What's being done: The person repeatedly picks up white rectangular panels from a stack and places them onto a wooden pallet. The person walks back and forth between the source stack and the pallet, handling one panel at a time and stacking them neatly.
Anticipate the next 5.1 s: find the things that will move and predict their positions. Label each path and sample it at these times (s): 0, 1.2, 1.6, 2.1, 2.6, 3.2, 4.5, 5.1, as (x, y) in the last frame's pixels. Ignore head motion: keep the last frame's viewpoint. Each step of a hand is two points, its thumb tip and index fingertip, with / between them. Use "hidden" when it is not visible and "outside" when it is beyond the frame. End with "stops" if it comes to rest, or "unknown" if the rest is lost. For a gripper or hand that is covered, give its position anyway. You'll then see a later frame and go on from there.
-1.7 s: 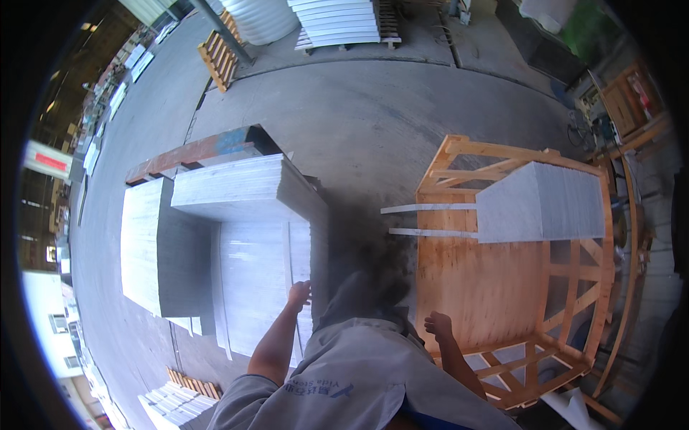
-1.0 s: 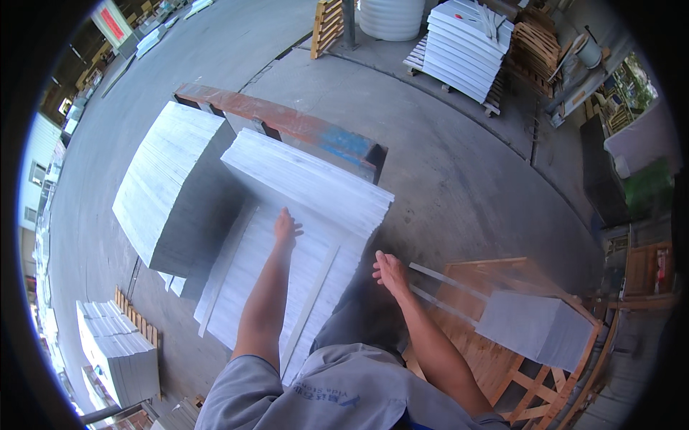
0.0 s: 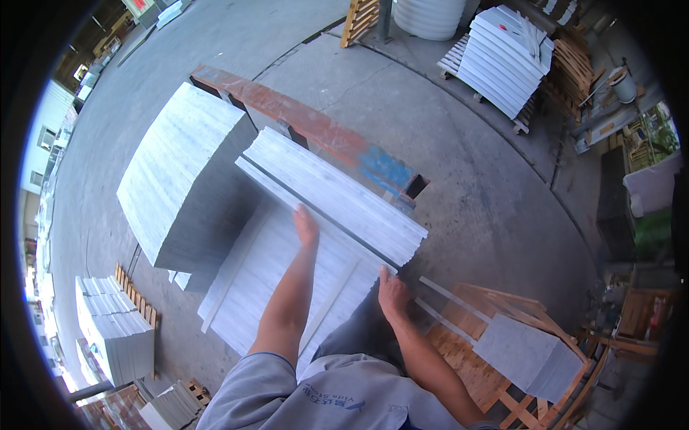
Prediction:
white rectangular stone panels: (312, 223) (309, 238) (306, 242) (297, 248) (324, 296) (391, 371) (410, 361) (460, 358)
left hand: (300, 205)/(302, 206) (281, 207)/(272, 216) (274, 201)/(261, 209) (260, 213)/(257, 219) (285, 274)/(283, 276) (387, 350)/(382, 348) (448, 344)/(445, 340) (483, 342)/(478, 339)
right hand: (384, 268)/(390, 286) (383, 276)/(375, 283) (374, 277)/(369, 283) (362, 278)/(358, 284) (400, 324)/(397, 327) (430, 428)/outside (401, 408)/(391, 407) (465, 408)/(460, 406)

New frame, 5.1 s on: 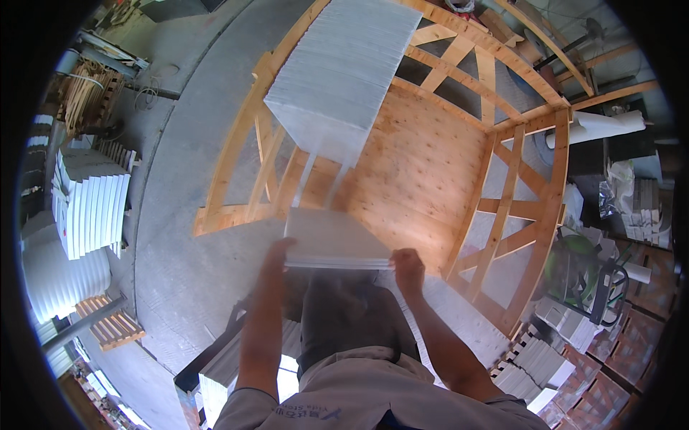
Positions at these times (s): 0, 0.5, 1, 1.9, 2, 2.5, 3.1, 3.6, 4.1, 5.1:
white rectangular stone panels: (334, 242) (298, 237) (302, 233) (300, 215) (299, 213) (309, 179) (308, 167) (308, 156) (307, 119) (367, 110)
left hand: (293, 240)/(295, 243) (261, 241)/(265, 243) (257, 239)/(262, 245) (267, 222)/(267, 227) (268, 219)/(267, 224) (279, 174)/(279, 181) (279, 154)/(276, 160) (275, 139)/(279, 153) (280, 117)/(281, 122) (292, 137)/(274, 140)
right hand: (393, 253)/(391, 258) (337, 243)/(344, 254) (346, 249)/(353, 260) (337, 233)/(340, 246) (338, 232)/(341, 246) (355, 196)/(355, 210) (353, 182)/(346, 190) (362, 162)/(351, 170) (376, 205)/(366, 214) (432, 232)/(420, 237)

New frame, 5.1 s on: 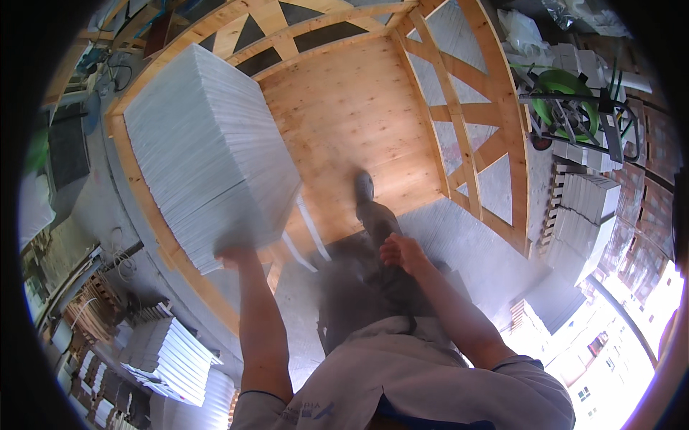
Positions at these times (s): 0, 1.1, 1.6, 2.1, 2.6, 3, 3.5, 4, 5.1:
left hand: (236, 240)/(229, 253) (228, 235)/(225, 243) (216, 245)/(230, 245) (240, 242)/(226, 248) (239, 246)/(220, 246) (241, 256)/(230, 249) (230, 246)/(221, 241) (219, 242)/(206, 251) (221, 252)/(240, 255)
right hand: (393, 234)/(387, 242) (389, 252)/(381, 255) (398, 266)/(390, 269) (396, 269)/(391, 274) (396, 269)/(391, 275) (394, 275)/(387, 278) (387, 285)/(381, 290) (403, 274)/(398, 280) (313, 193)/(308, 193)

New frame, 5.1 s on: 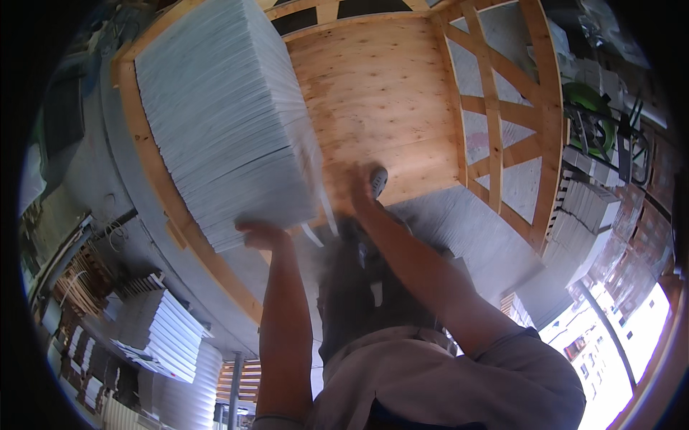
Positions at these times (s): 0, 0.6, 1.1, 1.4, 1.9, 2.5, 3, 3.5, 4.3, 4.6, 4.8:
left hand: (240, 226)/(258, 229) (238, 226)/(258, 228) (235, 230)/(254, 232) (236, 229)/(254, 230) (238, 227)/(254, 230) (235, 212)/(249, 218) (335, 289)/(336, 291) (349, 313)/(352, 310) (410, 330)/(414, 325) (396, 342)/(398, 334) (384, 353)/(386, 346)
right hand: (349, 168)/(341, 166) (317, 151)/(320, 157) (314, 168)/(319, 166) (348, 153)/(343, 157) (390, 165)/(387, 167) (437, 208)/(434, 209) (448, 275)/(451, 276) (450, 226)/(448, 229) (407, 235)/(412, 235) (369, 302)/(372, 297) (365, 338)/(368, 332)

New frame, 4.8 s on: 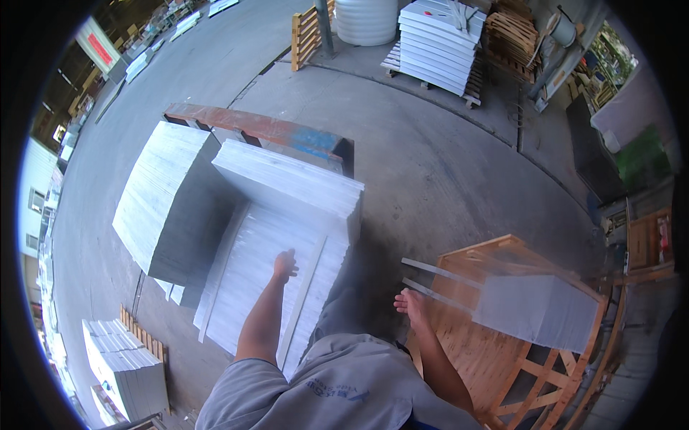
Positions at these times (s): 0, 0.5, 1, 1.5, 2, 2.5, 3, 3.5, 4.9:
white rectangular stone panels: (285, 203) (285, 203) (285, 207) (282, 209) (281, 212) (278, 220) (282, 234) (271, 240) (404, 347)
left hand: (294, 250)/(293, 255) (230, 183)/(234, 191) (215, 164)/(217, 168) (216, 163)/(219, 169) (212, 167)/(217, 173) (213, 172)/(215, 177) (242, 192)/(240, 204) (233, 206)/(231, 212) (414, 303)/(408, 304)
right hand: (406, 290)/(401, 293) (350, 223)/(353, 236) (347, 222)/(356, 241) (349, 225)/(358, 241) (346, 235)/(354, 248) (358, 232)/(348, 243) (352, 250)/(351, 256) (338, 250)/(335, 257) (431, 409)/(420, 405)

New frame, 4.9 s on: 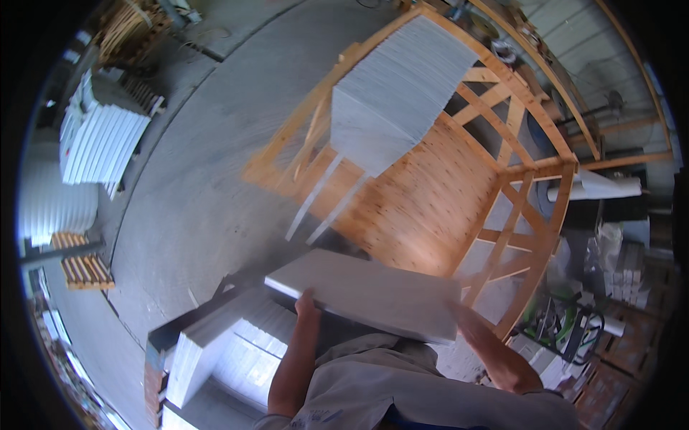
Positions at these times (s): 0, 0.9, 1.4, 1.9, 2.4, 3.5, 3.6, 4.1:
white rectangular stone panels: (363, 297) (374, 265) (346, 232) (343, 223) (346, 225) (348, 207) (348, 205) (352, 167)
left hand: (310, 287)/(313, 288) (344, 232)/(342, 234) (314, 209)/(315, 214) (298, 196)/(302, 201) (312, 208)/(308, 215) (312, 194)/(311, 196) (313, 191)/(312, 192) (320, 145)/(315, 151)
right hand: (442, 300)/(434, 304) (418, 304)/(416, 306) (391, 279)/(382, 281) (385, 241)/(380, 246) (380, 246)/(378, 252) (380, 233)/(382, 248) (380, 231)/(382, 246) (384, 192)/(383, 208)

